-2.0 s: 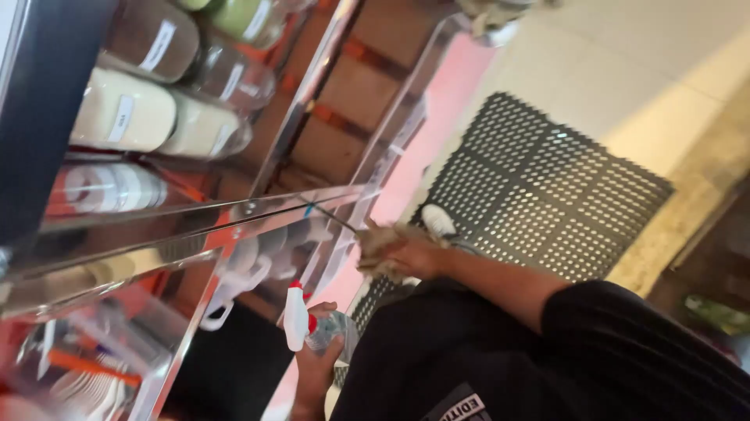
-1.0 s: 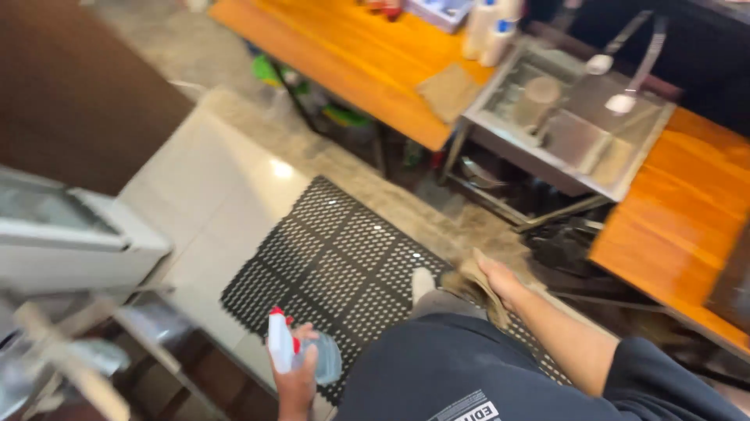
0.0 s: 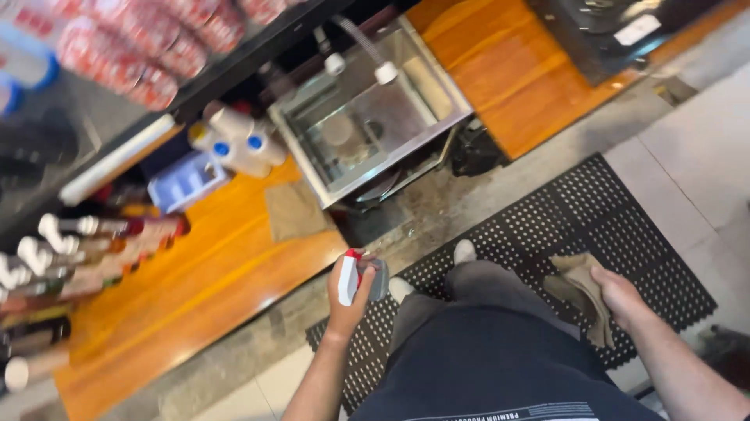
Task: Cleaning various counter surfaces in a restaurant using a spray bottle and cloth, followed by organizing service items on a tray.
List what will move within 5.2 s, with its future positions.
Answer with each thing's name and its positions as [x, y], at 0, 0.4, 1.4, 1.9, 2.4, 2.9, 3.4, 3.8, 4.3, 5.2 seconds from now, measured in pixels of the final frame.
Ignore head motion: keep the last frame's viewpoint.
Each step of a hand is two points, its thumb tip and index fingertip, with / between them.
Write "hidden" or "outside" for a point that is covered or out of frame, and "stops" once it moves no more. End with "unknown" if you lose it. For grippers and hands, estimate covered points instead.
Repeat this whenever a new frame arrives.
clear spray bottle with white and red nozzle: [361, 278] [498, 186] outside outside outside outside outside [538, 22] [511, 58] [520, 61]
tan cleaning cloth: [582, 292] [629, 348] hidden hidden [717, 98] [708, 59] outside outside outside outside
left hand: [372, 269]/[367, 254] [516, 178]/[503, 156] outside outside outside outside outside outside/[544, 1] [508, 37]/[500, 43] [512, 40]/[504, 46]
right hand: [593, 269]/[588, 273] [644, 332]/[621, 341] unknown

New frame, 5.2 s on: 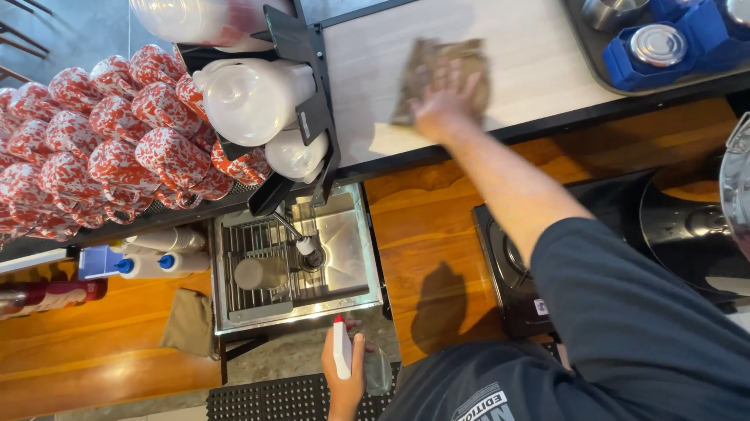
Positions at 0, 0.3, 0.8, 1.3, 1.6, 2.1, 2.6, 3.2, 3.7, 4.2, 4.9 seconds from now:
clear spray bottle with white and red nozzle: [357, 357] [360, 344] [357, 357] [346, 364] [331, 377] [334, 368] [348, 373] [377, 344] [387, 343] [401, 314] [373, 301]
tan cleaning cloth: [443, 82] [422, 136] [439, 135] [499, 122] [390, 161] [365, 171] [516, 114] [442, 135] [510, 89] [467, 117] outside
left hand: [359, 333]/[359, 325] [364, 323]/[365, 312] [359, 333]/[359, 322] [351, 343]/[349, 333] [335, 355]/[336, 346] [342, 347]/[342, 338] [356, 350]/[356, 338] [392, 324]/[390, 319] [397, 320]/[396, 314] [415, 296]/[414, 293] [397, 302]/[390, 298]
right hand: [410, 96]/[434, 66] [409, 160]/[393, 133] [414, 164]/[409, 126] [506, 154]/[480, 128] [401, 182]/[367, 183] [376, 205]/[343, 187] [487, 125]/[505, 93] [426, 166]/[415, 133] [465, 102]/[485, 62] [445, 143]/[434, 113] outside

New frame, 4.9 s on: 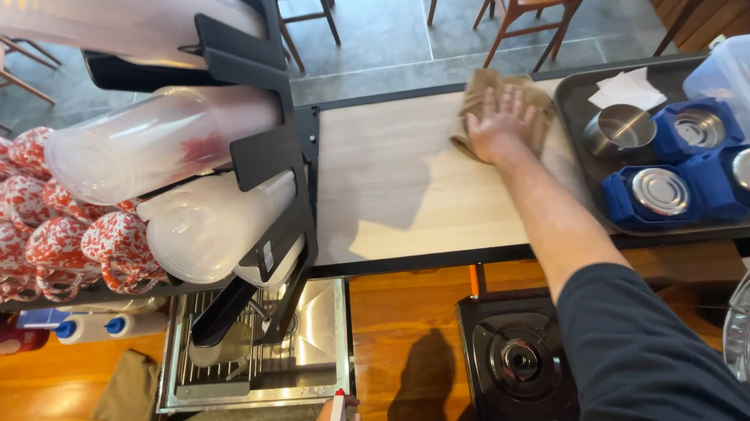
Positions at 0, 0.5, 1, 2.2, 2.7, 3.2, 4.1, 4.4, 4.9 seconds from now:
clear spray bottle with white and red nozzle: [339, 408] [330, 419] outside outside outside outside outside outside outside
tan cleaning cloth: [502, 113] [367, 150] [519, 138] [489, 218] [475, 118] [368, 190] [376, 293] outside outside
left hand: [365, 414]/[359, 403] [355, 413]/[350, 407] outside/[338, 420] outside/[341, 420] unknown
right hand: [463, 113]/[487, 89] [344, 164]/[334, 131] [494, 143]/[507, 113] [457, 234]/[459, 191] [440, 120]/[458, 91] [329, 210]/[326, 173] [360, 302]/[340, 296] outside outside

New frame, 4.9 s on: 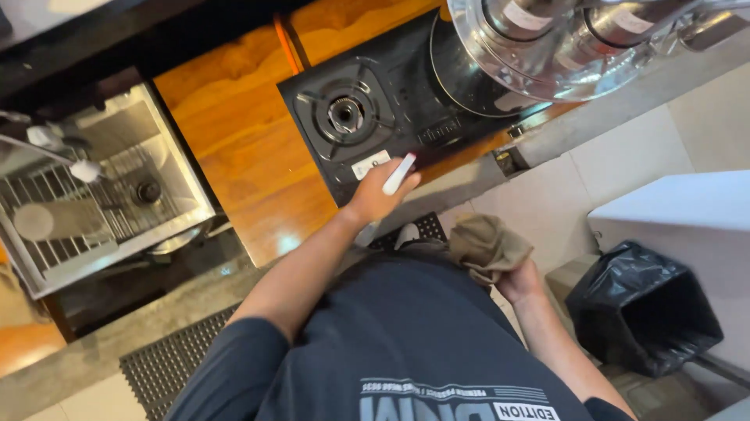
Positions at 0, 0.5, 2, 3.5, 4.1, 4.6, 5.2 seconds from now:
clear spray bottle with white and red nozzle: [389, 189] [400, 180] [268, 260] [214, 280] [261, 270] [296, 270] [318, 279]
tan cleaning cloth: [487, 248] [543, 290] [469, 218] [327, 181] [419, 132] [435, 120] [430, 112]
left hand: [418, 176]/[409, 173] [423, 147]/[415, 149] [285, 246]/[282, 240] [234, 270]/[230, 261] [279, 251]/[274, 244] [309, 251]/[302, 246] [332, 262]/[325, 255]
right hand: [499, 236]/[475, 236] [554, 278]/[530, 273] [495, 208]/[475, 198] [321, 210]/[307, 195] [398, 158]/[399, 131] [420, 142]/[426, 110] [422, 133]/[421, 103]

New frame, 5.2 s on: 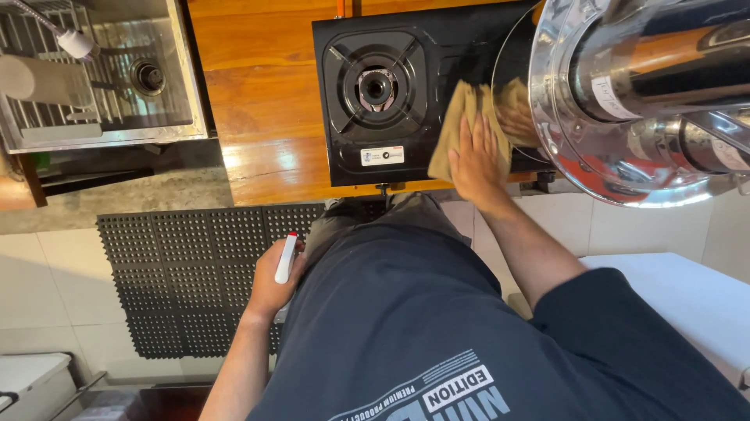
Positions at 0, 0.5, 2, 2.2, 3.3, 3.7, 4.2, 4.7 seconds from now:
clear spray bottle with white and red nozzle: [285, 267] [281, 262] [268, 244] [276, 237] [282, 233] [291, 226] [292, 234] [276, 237]
tan cleaning cloth: [470, 132] [471, 139] [457, 127] [461, 155] [494, 164] [506, 175] [517, 175] [450, 164]
left hand: [305, 254]/[301, 243] [299, 248]/[294, 238] [292, 234]/[289, 224] [300, 229]/[298, 220] [305, 225]/[303, 215] [315, 223]/[313, 212] [316, 224]/[313, 215] [298, 226]/[297, 219]
right hand: [451, 151]/[465, 117] [448, 153]/[462, 122] [429, 142]/[436, 115] [436, 182]/[441, 152] [473, 189]/[483, 162] [514, 172]/[539, 159] [532, 179]/[540, 172] [437, 198]/[432, 174]

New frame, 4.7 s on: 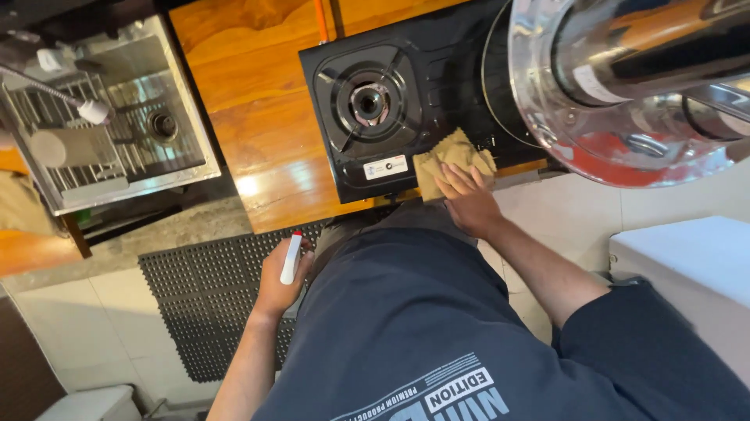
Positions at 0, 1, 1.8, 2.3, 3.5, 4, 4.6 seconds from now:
clear spray bottle with white and red nozzle: [291, 264] [253, 305] [240, 329] [247, 319] [259, 266] [261, 273] [299, 257]
tan cleaning cloth: [452, 166] [306, 150] [307, 49] [366, 31] [447, 145] [375, 180] [385, 186]
left hand: [309, 251]/[308, 244] [268, 290]/[263, 280] [251, 312]/[253, 306] [259, 303]/[258, 296] [278, 257]/[275, 245] [279, 265]/[277, 255] [322, 249]/[318, 236]
right hand: [445, 202]/[435, 179] [295, 179]/[295, 138] [300, 38]/[322, 16] [379, 29]/[389, 12] [434, 160]/[455, 144] [357, 202]/[355, 183] [558, 171]/[546, 171]

